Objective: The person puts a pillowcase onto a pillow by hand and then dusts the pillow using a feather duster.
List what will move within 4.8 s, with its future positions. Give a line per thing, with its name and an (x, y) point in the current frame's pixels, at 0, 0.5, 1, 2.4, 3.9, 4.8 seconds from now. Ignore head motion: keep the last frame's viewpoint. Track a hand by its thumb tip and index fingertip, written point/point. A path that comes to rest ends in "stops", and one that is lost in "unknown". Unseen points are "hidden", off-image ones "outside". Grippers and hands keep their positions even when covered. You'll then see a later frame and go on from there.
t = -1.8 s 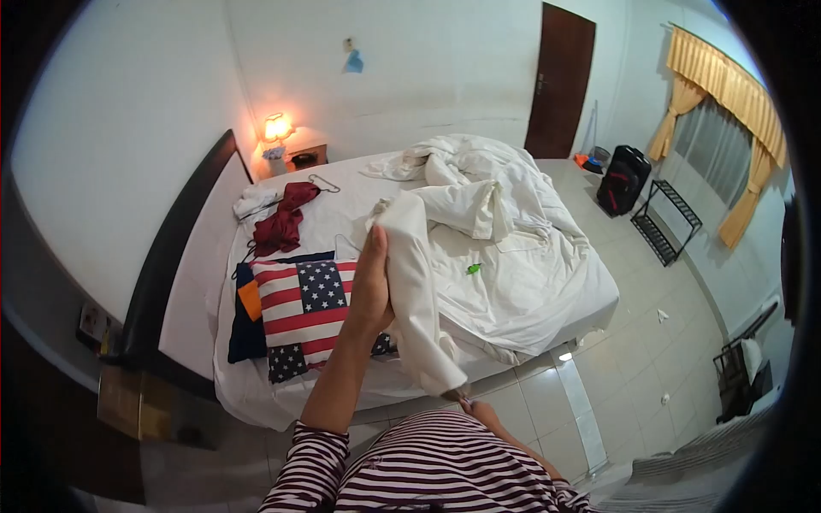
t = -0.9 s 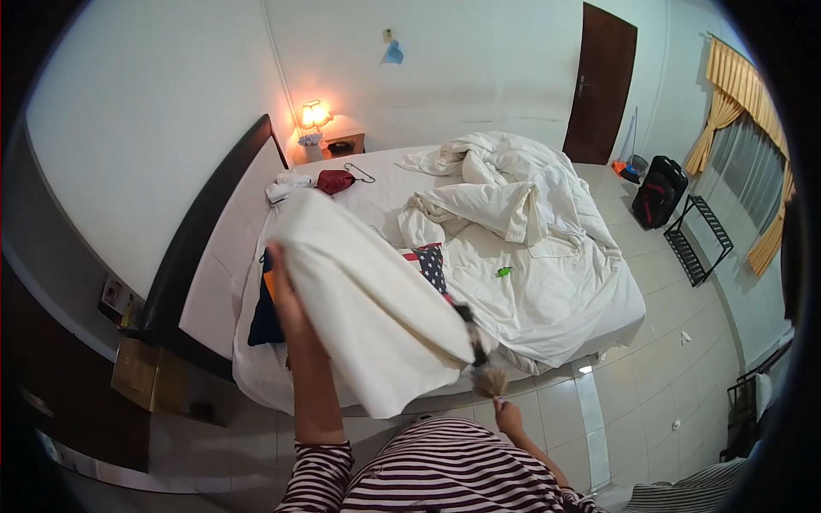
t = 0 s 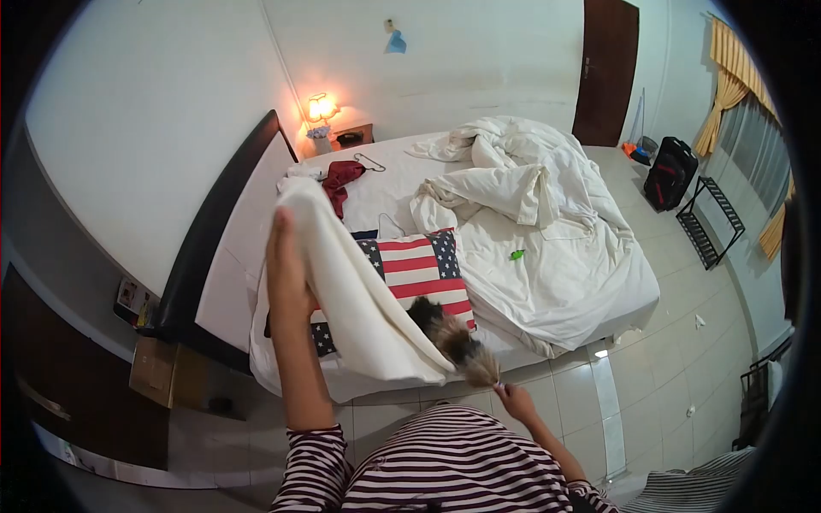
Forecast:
white pillowcase: (359, 292) (385, 261) (378, 281) (384, 264) (368, 315) (407, 357)
feather duster: (454, 342) (419, 310) (423, 329) (448, 321) (520, 251) (500, 230)
left hand: (279, 207)/(308, 201) (368, 183)/(372, 188) (394, 216)/(397, 206) (390, 210)/(397, 197) (364, 236)/(361, 236) (393, 328)/(398, 312)
right hand: (495, 387)/(505, 397) (487, 368)/(498, 365) (512, 356)/(531, 345) (570, 359)/(587, 340) (565, 316)/(562, 316) (475, 338)/(476, 321)

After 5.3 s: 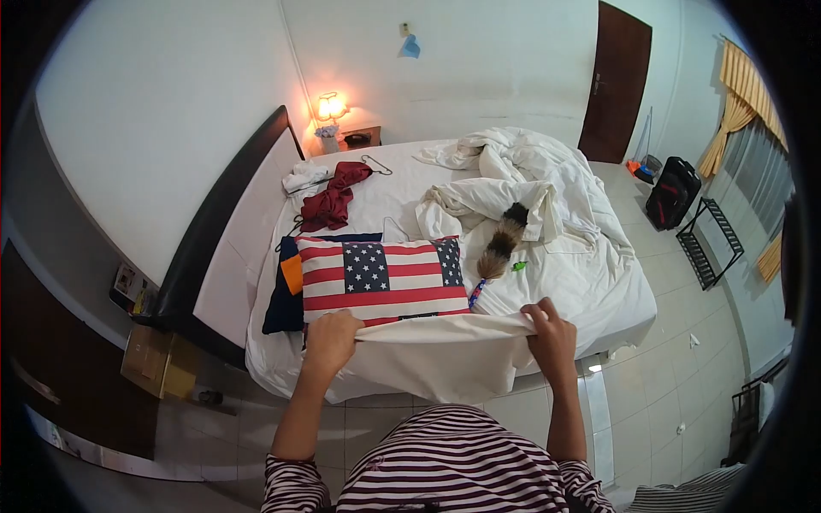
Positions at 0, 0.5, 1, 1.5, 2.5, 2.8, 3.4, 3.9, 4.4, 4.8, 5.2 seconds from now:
white pillowcase: (439, 351) (454, 361) (510, 269) (387, 220) (375, 274) (383, 283) (378, 286) (388, 255) (418, 278) (437, 247) (448, 267)
left hand: (355, 335)/(357, 331) (325, 324)/(336, 316) (417, 154)/(429, 155) (301, 175)/(303, 173) (254, 288)/(251, 292) (286, 308)/(294, 312) (270, 351)/(267, 356) (327, 258)/(318, 257) (418, 255)/(436, 261) (394, 218)/(398, 218) (389, 255)/(395, 236)
right hand: (531, 330)/(530, 313) (564, 368)/(567, 359) (638, 259)/(640, 243) (424, 324)/(424, 312) (413, 300)/(410, 305) (454, 298)/(457, 299) (481, 266)/(472, 261) (436, 251)/(425, 233) (434, 271)/(436, 285) (474, 256)/(471, 233) (493, 253)/(494, 239)

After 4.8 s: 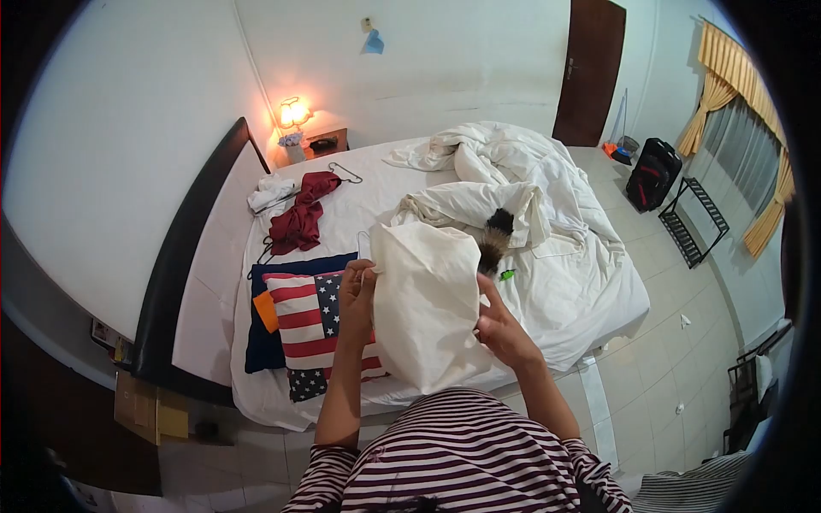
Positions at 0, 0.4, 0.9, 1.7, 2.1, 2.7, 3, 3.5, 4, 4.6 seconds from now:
white pillowcase: (426, 305) (440, 329) (452, 362) (411, 357) (401, 349) (450, 316) (446, 318) (452, 349) (532, 213) (535, 305)
left hand: (371, 271)/(375, 268) (369, 316)/(374, 287) (456, 325)/(467, 306) (400, 311)/(404, 308) (340, 318)/(336, 316) (364, 337)/(365, 315) (353, 329)/(342, 314) (347, 358)/(340, 324) (378, 137)/(377, 81) (431, 241)/(436, 232)
right hand: (473, 322)/(465, 284) (494, 315)/(495, 296) (486, 347)/(484, 332) (436, 361)/(428, 335) (471, 361)/(482, 358) (528, 278)/(539, 267) (550, 294)/(557, 261) (556, 323)/(560, 296) (688, 233)/(691, 213) (646, 314)/(649, 299)

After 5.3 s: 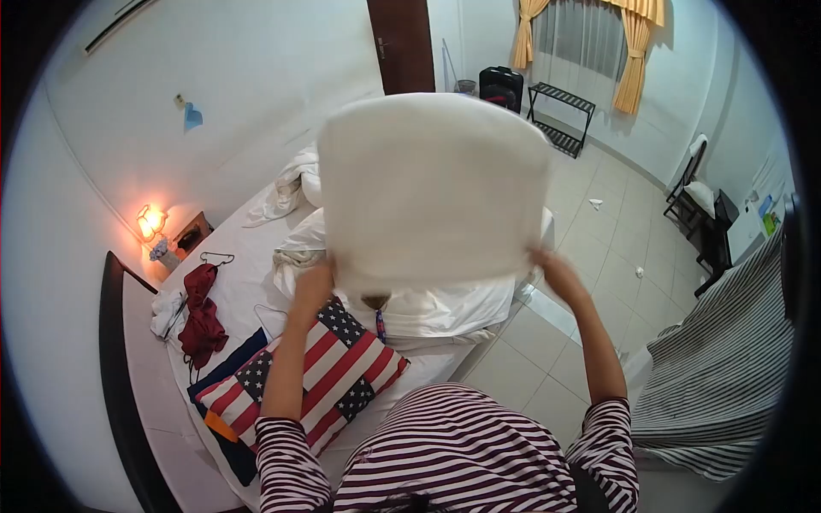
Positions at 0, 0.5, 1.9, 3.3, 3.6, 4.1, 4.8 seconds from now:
white pillowcase: (434, 190) (443, 297) (440, 310) (376, 284) (363, 280) (282, 317) (268, 369)
American flag pillow: (314, 382) (314, 382) (314, 382) (314, 382) (314, 382) (337, 389) (319, 406)
left hand: (325, 277)/(324, 272) (357, 323)/(360, 316) (329, 348)/(324, 353) (294, 326)/(294, 325) (285, 320)/(288, 320) (253, 387)/(245, 377) (193, 436)/(194, 423)
right hand: (543, 264)/(533, 253) (532, 294)/(528, 283) (533, 362)/(531, 369) (385, 380)/(383, 381) (380, 358)/(376, 359) (346, 292)/(357, 264) (362, 263)/(343, 259)

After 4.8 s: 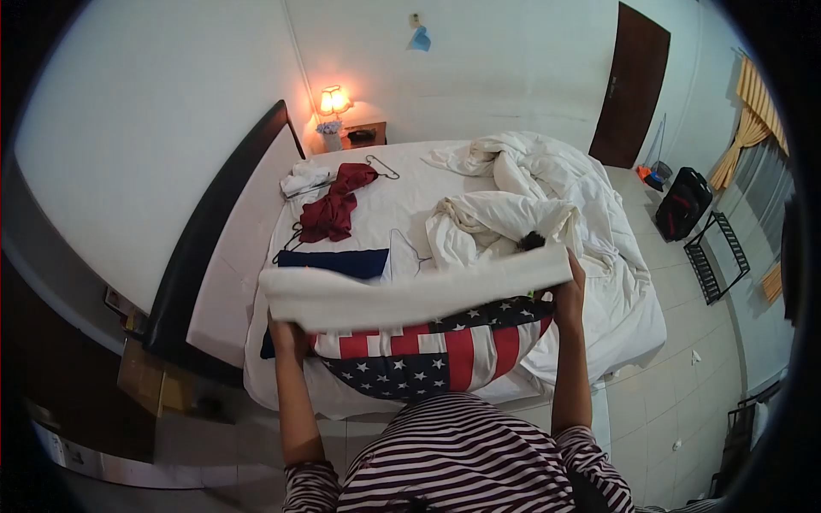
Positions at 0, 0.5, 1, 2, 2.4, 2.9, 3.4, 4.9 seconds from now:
white pillowcase: (417, 292) (418, 285) (427, 363) (417, 288) (413, 295) (414, 307) (416, 313) (410, 250)
American flag pillow: (430, 353) (426, 353) (424, 349) (419, 343) (417, 347) (423, 357) (425, 363) (414, 319)
left hand: (283, 294)/(291, 284) (310, 272)/(307, 270) (305, 383)/(292, 367) (331, 299)/(332, 289) (328, 303)/(339, 295) unknown
right hand: (559, 268)/(545, 253) (532, 250)/(527, 241) (557, 365)/(553, 332) (503, 269)/(500, 258) (511, 263)/(501, 255) (487, 278)/(479, 273) (493, 289)/(484, 283) (498, 291)/(502, 289)

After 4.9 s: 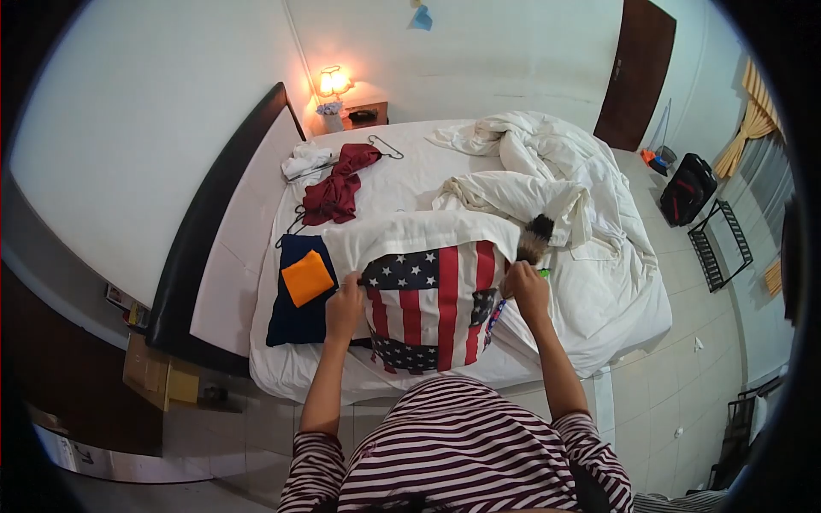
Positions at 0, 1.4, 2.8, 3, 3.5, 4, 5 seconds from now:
white pillowcase: (421, 233) (415, 297) (427, 318) (430, 329) (420, 284) (413, 247) (419, 293)
American flag pillow: (426, 305) (427, 361) (436, 377) (433, 372) (425, 356) (422, 321) (425, 368)
left hand: (356, 289)/(355, 276) (327, 340)/(313, 332) (365, 333)/(355, 322) (369, 348)/(358, 336) (365, 318)/(359, 309) (356, 310)/(349, 301) (362, 341)/(358, 330)
right hand: (511, 276)/(516, 273) (519, 324)/(522, 316) (502, 284)/(494, 280) (515, 315)/(511, 308) (495, 302)/(501, 285) (499, 291)/(500, 283) (496, 332)/(495, 320)

